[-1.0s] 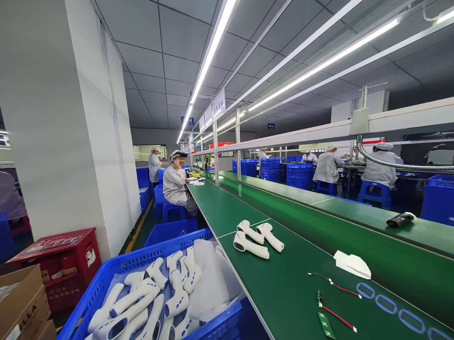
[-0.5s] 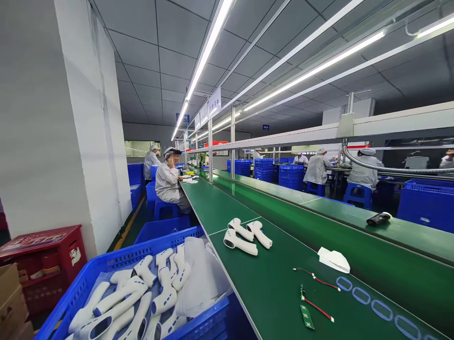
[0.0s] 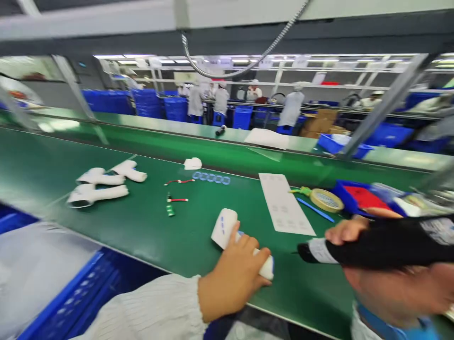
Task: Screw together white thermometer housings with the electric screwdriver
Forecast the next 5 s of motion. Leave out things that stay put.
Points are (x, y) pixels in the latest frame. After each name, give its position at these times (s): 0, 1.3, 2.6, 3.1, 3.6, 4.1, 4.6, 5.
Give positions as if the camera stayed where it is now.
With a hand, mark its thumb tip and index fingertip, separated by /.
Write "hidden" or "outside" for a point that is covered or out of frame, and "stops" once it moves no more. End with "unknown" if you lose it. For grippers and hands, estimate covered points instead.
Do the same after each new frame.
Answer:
white thermometer housing: (238, 242) (236, 242) (221, 204) (216, 181) (263, 175) (240, 187) (229, 236) (232, 236)
black electric screwdriver: (383, 246) (322, 202) (349, 277) (355, 272) (362, 265) stops
blue plastic pry tool: (315, 210) (315, 210) (315, 210) (315, 210) (315, 210) (307, 198) (297, 242) (284, 264)
blue battery cap: hidden hidden hidden (194, 150) (244, 175) (287, 195) (273, 264) (279, 270)
left hand: (271, 281)/(268, 253) (268, 280)/(263, 253) (195, 154)/(207, 167) (201, 147)/(208, 155) (294, 190)/(291, 183) (275, 199)/(273, 195) (261, 268)/(262, 246) (261, 268)/(267, 248)
right hand: outside/(365, 213) (354, 210)/(291, 202) (372, 295)/(342, 276) unknown

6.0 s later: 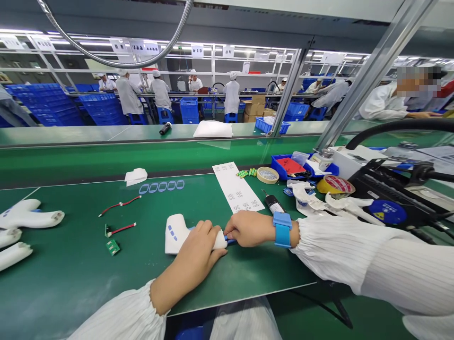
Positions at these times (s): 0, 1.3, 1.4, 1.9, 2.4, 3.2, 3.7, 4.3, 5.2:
white thermometer housing: (190, 237) (201, 168) (199, 185) (196, 183) (203, 200) (202, 190) (199, 221) (175, 263) (195, 253)
blue plastic pry tool: (230, 236) (253, 222) stops
blue battery cap: (231, 242) (237, 244) (237, 244) (237, 244) (237, 244) (237, 244) (237, 244) (232, 236) (213, 245)
left hand: (224, 247)/(223, 235) (166, 235)/(177, 232) (167, 242)/(176, 239) (164, 246)/(173, 242) (169, 244)/(176, 243) (190, 243)/(202, 246) (182, 233)/(203, 234) (181, 236)/(179, 225) (209, 253)/(213, 233)
right hand: (231, 235)/(224, 241) (208, 172)/(205, 149) (206, 177)/(199, 157) (205, 183)/(198, 165) (210, 197)/(202, 176) (211, 191)/(206, 162) (204, 239)/(189, 203) (235, 239)/(227, 237) (199, 259)/(185, 236)

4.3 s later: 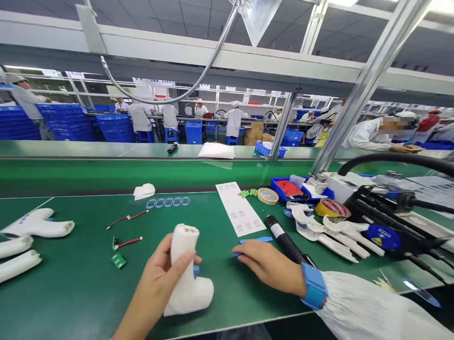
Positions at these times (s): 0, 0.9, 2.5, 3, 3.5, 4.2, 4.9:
white thermometer housing: (186, 274) (208, 262) (86, 269) (164, 236) (209, 264) (212, 268) (211, 267)
black electric screwdriver: (289, 246) (289, 246) (289, 246) (289, 246) (289, 246) (351, 226) (319, 242)
blue battery cap: (237, 254) (225, 254) (68, 207) (183, 218) (215, 250) (251, 287) (249, 288)
left hand: (194, 247)/(190, 238) (218, 265)/(222, 246) (81, 258)/(90, 237) (171, 257)/(168, 226) (216, 269)/(237, 253) (255, 307)/(251, 275) (242, 271)/(244, 273)
right hand: (240, 256)/(231, 255) (213, 266)/(201, 244) outside/(173, 278) unknown

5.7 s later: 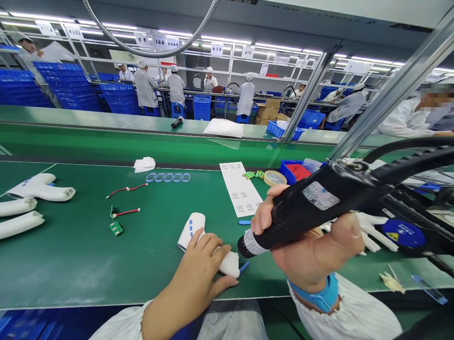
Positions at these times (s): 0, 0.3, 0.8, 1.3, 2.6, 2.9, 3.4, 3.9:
white thermometer housing: (207, 247) (206, 248) (206, 246) (179, 226) (181, 245) (180, 253) (180, 250) (195, 264)
black electric screwdriver: (309, 206) (287, 204) (263, 202) (351, 245) (324, 265) (324, 265) (324, 265) hidden
blue battery cap: (244, 267) (243, 268) (243, 267) (165, 200) (173, 208) (172, 210) (173, 210) (188, 202)
pair of green batteries: hidden hidden hidden hidden (247, 173) (249, 176) (245, 173) (224, 186)
left hand: (235, 278)/(232, 249) (237, 278)/(234, 249) (238, 278)/(234, 251) (195, 214)/(183, 201) (189, 208)/(194, 221) (185, 209)/(192, 223) (185, 208)/(193, 224) (192, 203)/(204, 221)
right hand: (355, 214)/(276, 194) (326, 205)/(262, 194) (287, 203)/(237, 203) (318, 252)/(308, 225) (243, 176)/(246, 174) (246, 174)/(247, 176) (241, 165)/(241, 168) (220, 178)/(224, 183)

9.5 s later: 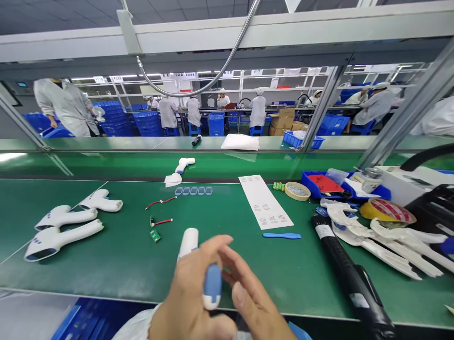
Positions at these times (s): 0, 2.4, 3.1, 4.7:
white thermometer housing: hidden (221, 258) (228, 248) (233, 242)
blue battery cap: hidden (252, 282) (268, 276) (267, 266)

